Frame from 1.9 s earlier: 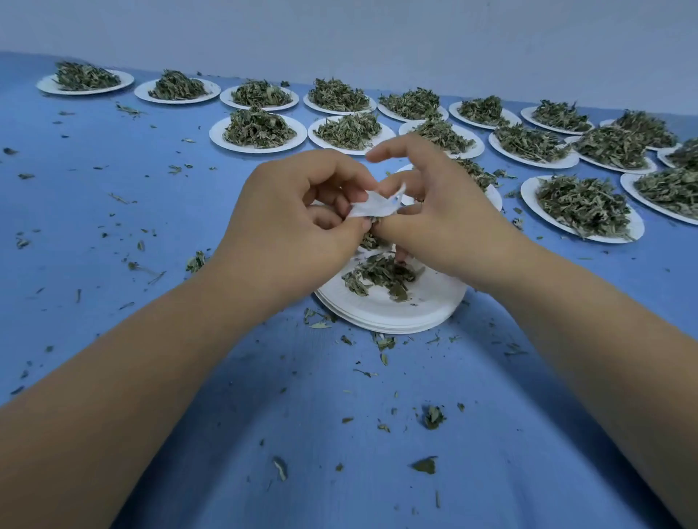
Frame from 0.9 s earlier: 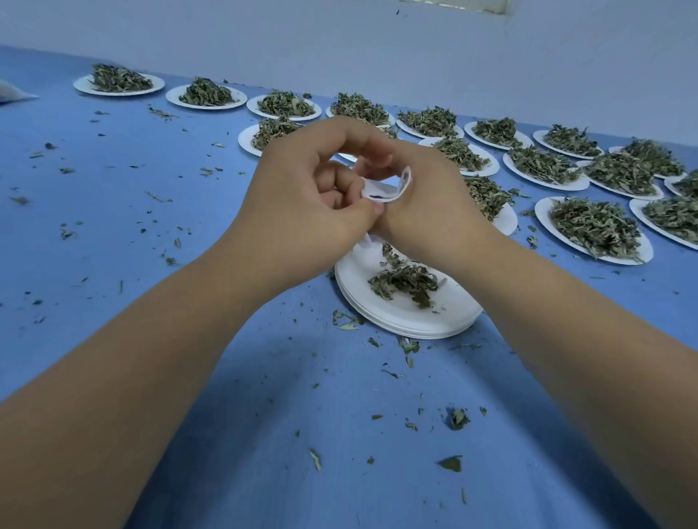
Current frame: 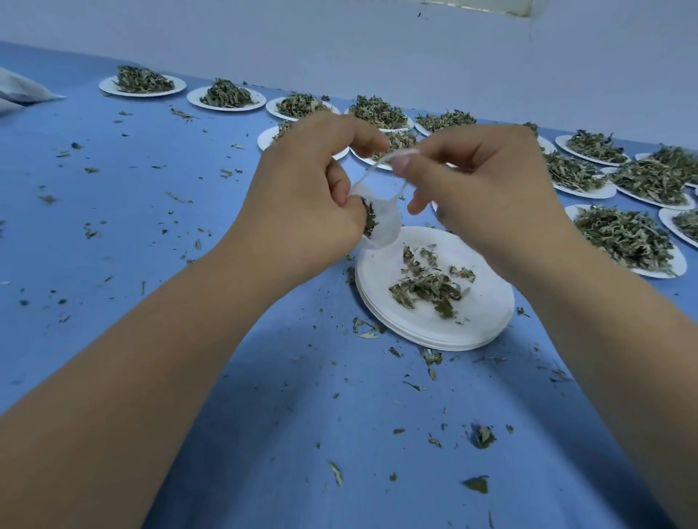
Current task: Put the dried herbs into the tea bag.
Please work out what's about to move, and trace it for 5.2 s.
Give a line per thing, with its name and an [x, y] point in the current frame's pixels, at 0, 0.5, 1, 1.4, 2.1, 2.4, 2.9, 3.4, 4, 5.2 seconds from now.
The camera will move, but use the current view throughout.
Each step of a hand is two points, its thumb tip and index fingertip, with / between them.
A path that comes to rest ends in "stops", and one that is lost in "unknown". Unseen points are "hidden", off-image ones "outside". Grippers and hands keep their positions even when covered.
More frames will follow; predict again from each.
white mesh tea bag: [377, 218] [374, 230] [360, 201] [331, 171] [268, 156] [291, 173] [317, 184] [375, 223] stops
small pile of dried herbs: [431, 287] [431, 287] [431, 287] [431, 287] [431, 287] [431, 287] [431, 287] [431, 287] [424, 306] [454, 313]
left hand: [350, 201]/[389, 147] [362, 208]/[385, 137] [372, 258]/[391, 138] [343, 201]/[329, 177] [237, 193]/[235, 176] [261, 203]/[259, 187] [290, 211]/[294, 194] [346, 242]/[352, 220] [345, 238]/[346, 218] [345, 241]/[343, 229]
right hand: [400, 151]/[398, 171] [407, 187]/[400, 151] [376, 172]/[375, 165] [365, 160]/[369, 168] [352, 224]/[395, 220] [350, 250]/[379, 226] [376, 201]/[382, 199] [390, 311]/[388, 252] [400, 318]/[398, 295] [422, 294]/[439, 315]

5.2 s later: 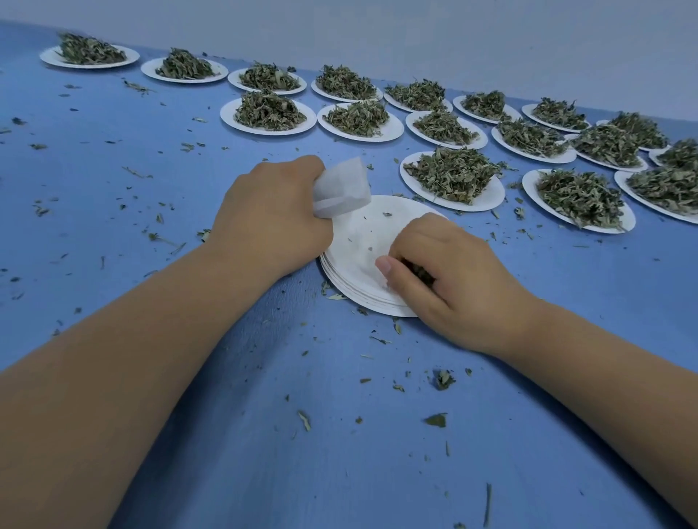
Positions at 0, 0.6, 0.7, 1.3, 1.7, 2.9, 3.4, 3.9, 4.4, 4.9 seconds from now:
white mesh tea bag: [339, 189] [344, 184] [344, 183] [343, 183] [346, 183] [366, 193] [340, 175] [332, 171] [336, 191] [338, 193]
small pile of dried herbs: [418, 272] [398, 216] [395, 207] [376, 154] [371, 155] [439, 170] hidden hidden hidden hidden
left hand: [311, 209]/[309, 196] [317, 206]/[316, 190] [317, 205]/[317, 187] [314, 204]/[312, 191] [318, 206]/[312, 194] [348, 212]/[359, 178] [345, 193]/[312, 194] [336, 189]/[320, 181] [340, 206]/[332, 187] [333, 206]/[329, 193]
right hand: [386, 254]/[405, 275] [399, 119]/[440, 164] [381, 113]/[419, 156] [376, 62]/[352, 95] [373, 137]/[361, 122] [391, 191]/[420, 180] [401, 171]/[366, 166] [373, 189]/[340, 184] [389, 242]/[346, 238] [397, 257]/[364, 238]

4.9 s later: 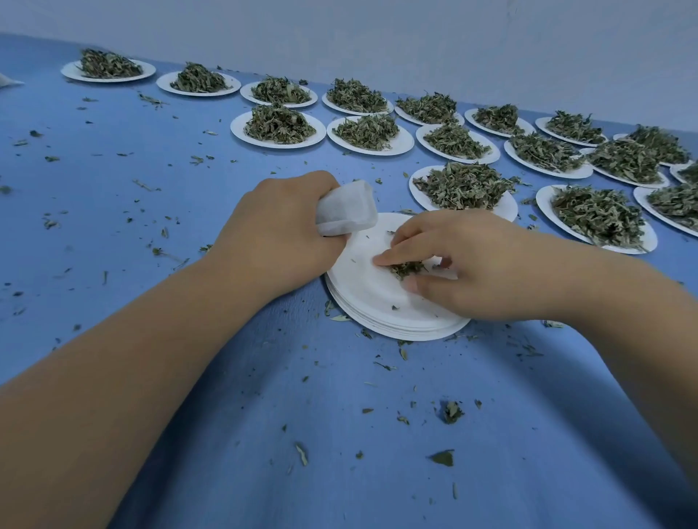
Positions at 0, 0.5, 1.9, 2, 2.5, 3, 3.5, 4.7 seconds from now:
white mesh tea bag: [345, 209] [322, 185] [353, 203] [338, 192] [267, 124] [282, 136] [295, 154] [316, 176]
left hand: [340, 222]/[335, 210] [322, 200]/[312, 191] [345, 220]/[338, 209] [343, 214]/[334, 201] [264, 147]/[255, 130] [275, 158]/[267, 140] [278, 175]/[269, 157] [313, 191]/[309, 172]
right hand: [405, 277]/[370, 256] [405, 275]/[387, 273] [366, 205]/[373, 199] [356, 199]/[342, 194] [318, 202]/[331, 192] [334, 234]/[335, 205] [341, 214]/[339, 213] [404, 144]/[374, 152]

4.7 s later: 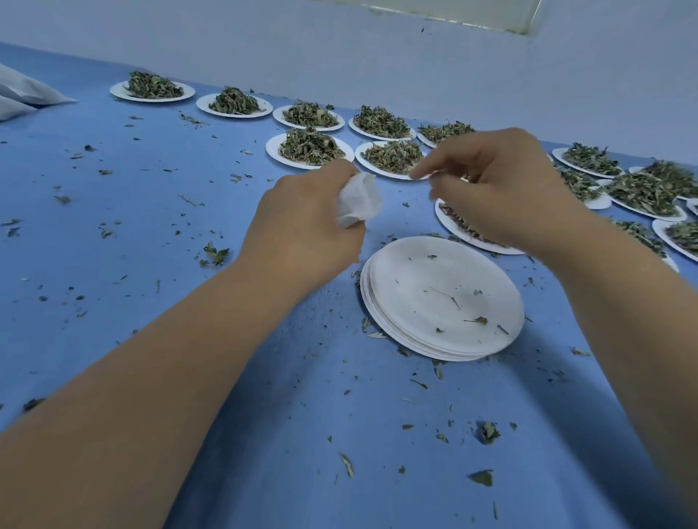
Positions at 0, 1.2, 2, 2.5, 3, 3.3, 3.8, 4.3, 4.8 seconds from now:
white mesh tea bag: [358, 200] [354, 205] [179, 171] [227, 188] [298, 191] [380, 204] [459, 289] [447, 293] [424, 261]
left hand: [354, 214]/[352, 196] [355, 219]/[346, 206] [153, 186]/[157, 165] [207, 204]/[202, 191] [288, 206]/[291, 178] [368, 222]/[372, 200] [433, 298]/[460, 262] [428, 301]/[451, 267] [408, 279]/[423, 258]
right hand: [442, 174]/[415, 180] [376, 208]/[373, 198] [213, 266]/[196, 255] [223, 278]/[217, 277] [326, 191]/[346, 171] [392, 208]/[385, 211] [493, 492]/[464, 427] [493, 418]/[483, 427] [463, 258]/[463, 251]

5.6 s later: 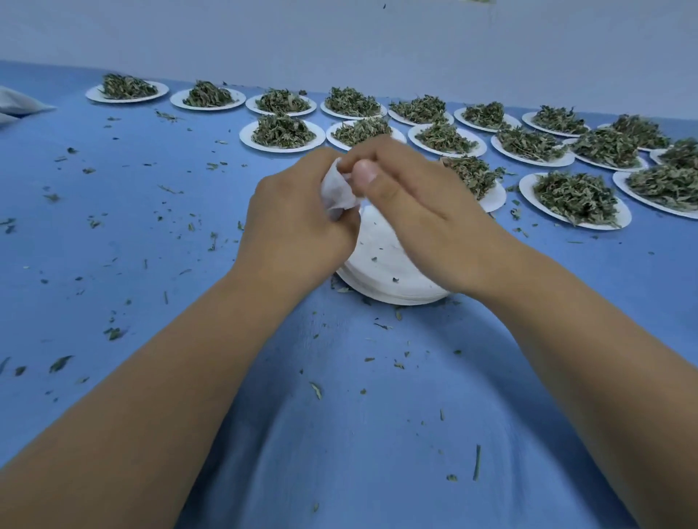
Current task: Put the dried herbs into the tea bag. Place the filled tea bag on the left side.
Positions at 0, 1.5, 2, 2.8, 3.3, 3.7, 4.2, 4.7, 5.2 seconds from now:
white mesh tea bag: [338, 189] outside outside stops
paper plate of dried herbs: [128, 89] [128, 89] [128, 89] [128, 89] [128, 89] [128, 89] [139, 89] [149, 95] [162, 150]
left hand: [346, 199]/[349, 179] outside [96, 119]/[106, 122] [206, 102]/[209, 107] [128, 110]/[135, 104] [121, 99]/[131, 100] [132, 101]/[127, 108] [121, 102]/[131, 101] [147, 163]/[154, 164]
right hand: [360, 164]/[343, 181] outside [138, 102]/[131, 81] unknown

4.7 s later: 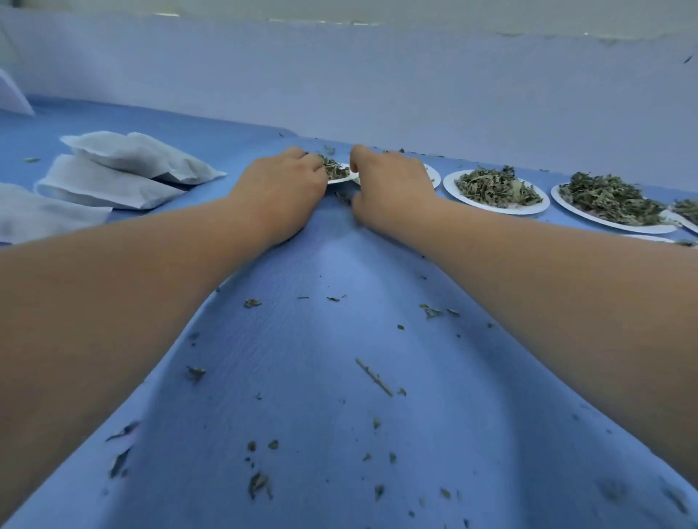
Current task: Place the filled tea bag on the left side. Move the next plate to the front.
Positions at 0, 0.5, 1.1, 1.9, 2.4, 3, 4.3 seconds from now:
paper plate of dried herbs: [330, 171] [371, 291] outside hidden hidden hidden hidden
left hand: [299, 182]/[310, 179] [364, 346]/[363, 331] outside outside outside unknown
right hand: [364, 188]/[359, 169] [455, 300]/[423, 290] outside unknown

